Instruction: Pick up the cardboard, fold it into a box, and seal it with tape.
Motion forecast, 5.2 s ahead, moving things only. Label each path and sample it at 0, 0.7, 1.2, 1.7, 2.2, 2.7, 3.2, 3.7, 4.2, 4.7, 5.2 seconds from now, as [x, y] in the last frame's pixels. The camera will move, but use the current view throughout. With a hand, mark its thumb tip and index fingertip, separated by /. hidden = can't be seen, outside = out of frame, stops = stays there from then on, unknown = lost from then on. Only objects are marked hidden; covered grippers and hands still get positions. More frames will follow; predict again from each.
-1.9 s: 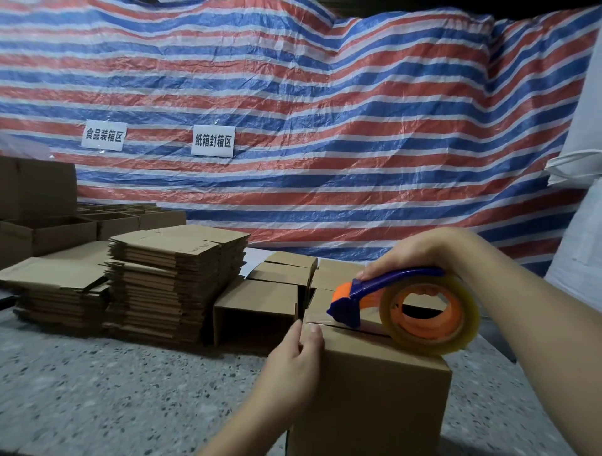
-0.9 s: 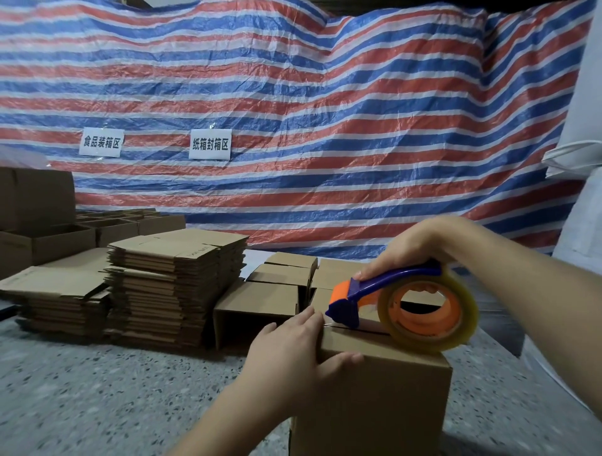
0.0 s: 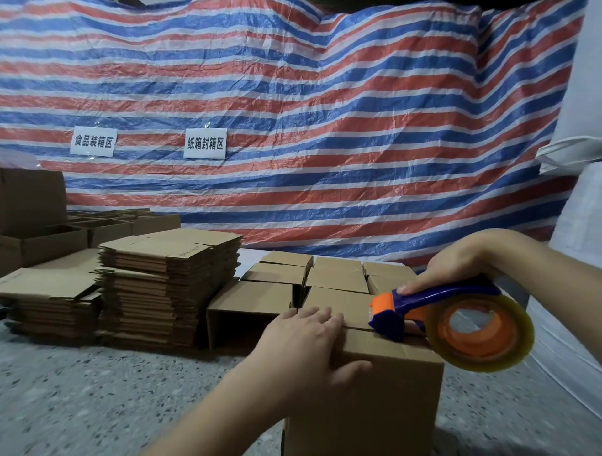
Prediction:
blue and orange tape dispenser: [453, 322] [507, 325] [507, 342] [559, 343] [512, 360] [451, 374] [480, 396] stops
left hand: [368, 362]/[345, 307] [394, 370]/[365, 320] [453, 380]/[417, 318] [451, 375]/[424, 317] [450, 372]/[429, 330] [450, 372]/[424, 331] [448, 372]/[426, 331] [446, 372]/[425, 315] [432, 321]/[416, 277] [307, 349]/[295, 311] [306, 355]/[299, 325]
right hand: [399, 299]/[431, 308] [445, 292]/[482, 316] [445, 302]/[482, 326] [485, 313]/[526, 333] [464, 351]/[490, 330] [432, 367]/[467, 378] [464, 299]/[454, 335] [418, 302]/[391, 319] [458, 331]/[420, 325] [416, 373]/[412, 337] [415, 377]/[412, 345]

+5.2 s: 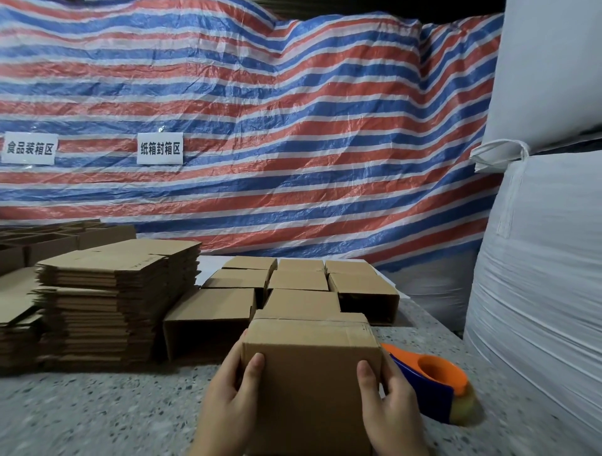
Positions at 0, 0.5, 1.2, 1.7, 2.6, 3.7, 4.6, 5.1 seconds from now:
small cardboard box: [310, 384] [368, 281] [407, 297] [389, 316] [392, 324] stops
small cardboard box: [120, 254] [120, 254] [120, 254] [120, 254] [120, 254] [117, 254] [278, 245] [299, 349]
left hand: [260, 354]/[253, 326] [310, 247]/[316, 242] [355, 273]/[352, 290] [342, 291]/[338, 294] [239, 258]/[237, 267] [162, 265]/[157, 263] [221, 164]/[226, 174] [247, 269]/[242, 286]
right hand: [359, 362]/[359, 334] [411, 252]/[402, 273] [421, 263]/[421, 279] [397, 299]/[391, 303] [331, 261]/[334, 276] [271, 270]/[276, 280] [353, 163]/[349, 185] [365, 272]/[359, 288]

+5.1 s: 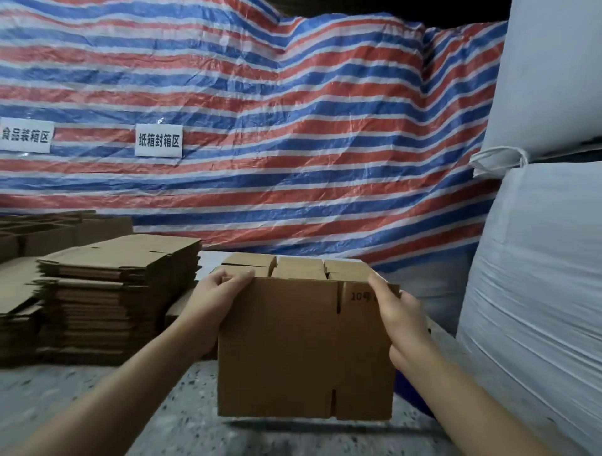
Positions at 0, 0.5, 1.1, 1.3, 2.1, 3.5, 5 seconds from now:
small cardboard box: [307, 348] [306, 358] [311, 362] [312, 363] [314, 364] [316, 363] [312, 374]
left hand: [256, 267]/[250, 284] [270, 282]/[274, 293] [264, 281]/[274, 268] [266, 280]/[285, 290] [277, 302]/[276, 289] [249, 287]/[286, 301] [272, 304]/[282, 306]
right hand: [373, 274]/[366, 289] [366, 281]/[367, 294] [364, 283]/[345, 305] [363, 280]/[344, 304] [378, 301]/[351, 305] [364, 300]/[347, 318] [356, 308]/[348, 318]

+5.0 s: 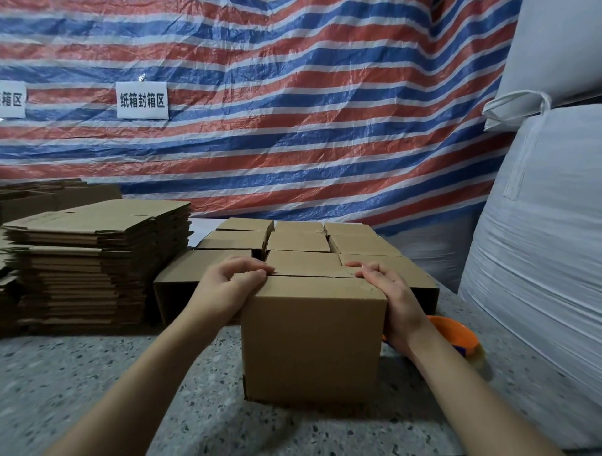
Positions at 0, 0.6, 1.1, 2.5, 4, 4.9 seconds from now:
blue and orange tape dispenser: [451, 340] [451, 340] [421, 336] hidden [350, 241] [348, 245]
small cardboard box: [312, 337] [316, 324] [314, 319] [312, 315] stops
left hand: [266, 266]/[278, 268] [337, 296]/[342, 262] [337, 285]/[345, 258] [253, 190]/[278, 225] [243, 252]/[247, 264] [252, 264]/[265, 297]
right hand: [360, 268]/[351, 278] [360, 272]/[355, 282] [391, 311]/[423, 321] unknown

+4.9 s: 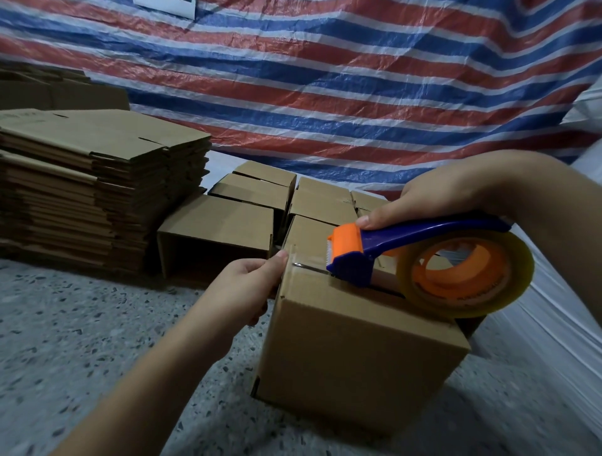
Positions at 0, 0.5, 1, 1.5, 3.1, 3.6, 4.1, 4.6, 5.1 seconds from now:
blue and orange tape dispenser: [433, 261] [435, 261] [437, 261] [437, 262] [580, 327] [589, 335] [562, 347] [472, 361] [532, 398]
small cardboard box: [359, 343] [360, 342] [362, 348] [363, 347] [375, 345] [360, 342] [367, 340] [374, 339] [377, 340]
left hand: [289, 247]/[295, 289] [289, 241]/[280, 293] [314, 260]/[299, 223] [344, 286]/[320, 224] [439, 340]/[415, 261] [475, 354]/[459, 279] [490, 357]/[486, 286] [506, 360]/[485, 287] [510, 364]/[489, 287]
right hand: [360, 224]/[395, 237] [359, 223]/[397, 236] [359, 222]/[397, 235] [357, 227]/[395, 235] [491, 286]/[543, 320] [506, 279]/[538, 317] [449, 315]/[500, 325] [424, 358]/[467, 371] [476, 251]/[429, 266]

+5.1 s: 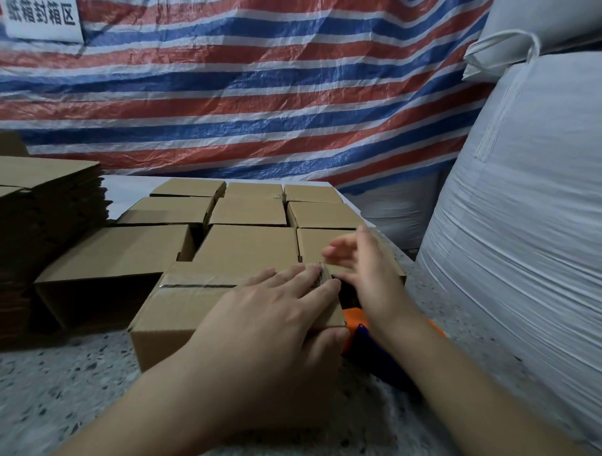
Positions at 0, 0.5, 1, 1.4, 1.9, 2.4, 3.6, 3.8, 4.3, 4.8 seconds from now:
small cardboard box: [240, 343] [251, 344] [229, 358] [232, 370] [196, 253] [189, 141] [179, 164] stops
left hand: [350, 333]/[357, 257] [340, 311]/[327, 224] [133, 291]/[144, 267] [137, 296]/[152, 326] [68, 192]/[77, 189] [154, 118]/[153, 124] [149, 122]/[144, 132] [134, 100]/[136, 113] [68, 146]/[63, 149] [39, 206]/[22, 193]
right hand: [357, 222]/[323, 247] [340, 266]/[316, 271] [318, 260]/[286, 274] [292, 280]/[293, 308] [274, 218]/[262, 231] [227, 119]/[215, 130] [227, 130]/[237, 144] [223, 112]/[232, 128] [219, 118]/[214, 142] [201, 144]/[201, 166]

